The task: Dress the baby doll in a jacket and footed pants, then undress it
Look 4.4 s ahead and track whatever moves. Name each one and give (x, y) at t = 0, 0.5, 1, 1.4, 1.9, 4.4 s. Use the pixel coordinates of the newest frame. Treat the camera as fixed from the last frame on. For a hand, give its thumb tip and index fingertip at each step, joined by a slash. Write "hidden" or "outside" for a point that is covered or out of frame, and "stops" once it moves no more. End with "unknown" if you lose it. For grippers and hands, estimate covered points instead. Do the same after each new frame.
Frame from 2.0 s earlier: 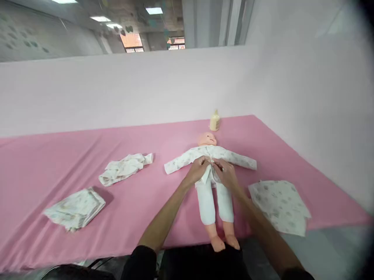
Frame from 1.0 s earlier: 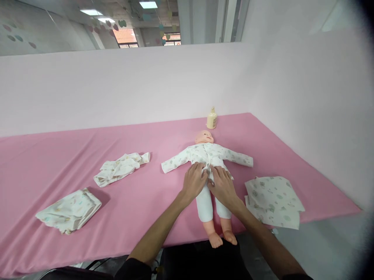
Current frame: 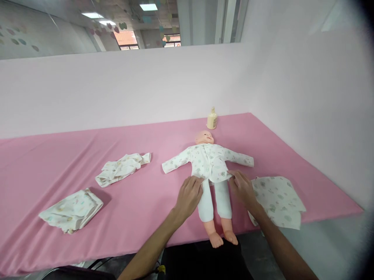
white patterned baby jacket: (209, 161) (209, 161) (209, 162) (208, 162) (209, 160) (188, 162)
baby doll: (211, 176) (211, 176) (211, 176) (211, 176) (211, 176) (199, 174)
left hand: (199, 185)/(204, 180) (195, 187)/(194, 175) (189, 187)/(194, 177) (195, 189)/(198, 180) (209, 187)/(211, 178) (185, 161)/(183, 156)
right hand: (232, 177)/(226, 173) (231, 182)/(230, 176) (236, 183)/(233, 177) (235, 186)/(233, 178) (221, 184)/(215, 178) (214, 157)/(213, 156)

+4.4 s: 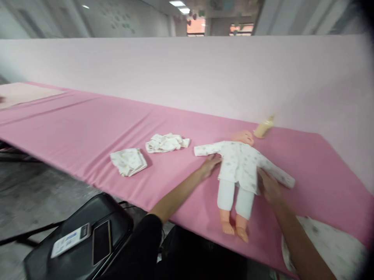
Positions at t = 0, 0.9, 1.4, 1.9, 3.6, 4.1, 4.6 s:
white patterned baby pants: (330, 247) (336, 256) (340, 254) (349, 250) hidden hidden outside
white patterned baby jacket: (240, 163) (273, 165) stops
baby doll: (238, 178) (250, 175) stops
left hand: (224, 159)/(220, 153) (214, 204)/(213, 193) (249, 228)/(249, 209) (271, 216)/(262, 218) (311, 215)/(280, 200) unknown
right hand: (257, 168)/(253, 166) outside unknown

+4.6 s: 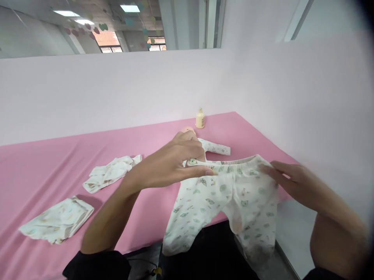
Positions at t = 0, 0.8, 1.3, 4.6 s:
white patterned baby pants: (228, 198) (203, 197) (203, 206) (231, 208)
left hand: (215, 173)/(196, 172) (211, 170)/(204, 173) (224, 183)/(210, 183) (198, 183)/(204, 189)
right hand: (260, 171)/(279, 180) (210, 176)/(205, 166) (218, 183)/(221, 189) unknown

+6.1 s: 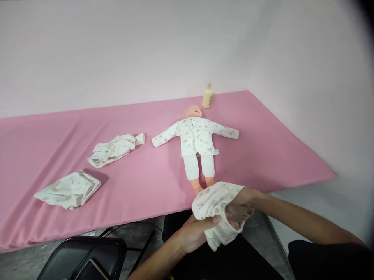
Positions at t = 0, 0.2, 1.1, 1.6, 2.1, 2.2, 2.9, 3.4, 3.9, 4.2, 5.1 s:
white patterned baby pants: (219, 210) (202, 214) (199, 228) (192, 230) (196, 214) (195, 214) (196, 199) (193, 193) (200, 190) (199, 184) (199, 181)
left hand: (219, 216)/(228, 215) (195, 207)/(199, 200) (182, 229)/(184, 238) (174, 231)/(174, 244) (182, 201)/(193, 192) (181, 201)/(191, 191) (182, 184)/(190, 180) (184, 181)/(189, 174) (182, 185)/(189, 172) (181, 202)/(191, 191) (201, 193)/(199, 189)
right hand: (214, 197)/(211, 200) (213, 196)/(208, 198) (196, 184)/(193, 188) (192, 179)/(186, 182) (193, 177)/(183, 182) (192, 178)/(183, 183) (198, 181)/(193, 174) (201, 196)/(188, 181) (201, 166)/(192, 164) (200, 155)/(194, 155) (210, 203)/(213, 198)

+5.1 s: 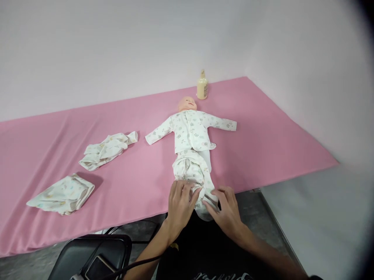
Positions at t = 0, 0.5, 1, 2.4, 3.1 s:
white patterned baby pants: (195, 179) (192, 180) (193, 180) (196, 188) (198, 184)
left hand: (197, 192)/(195, 188) (186, 191)/(180, 175) (181, 189)/(178, 173) (193, 175)/(199, 170) (207, 164)/(215, 148)
right hand: (207, 200)/(210, 195) (205, 186)/(203, 182) (206, 192)/(210, 178) (209, 198)/(208, 197) (210, 200)/(212, 202)

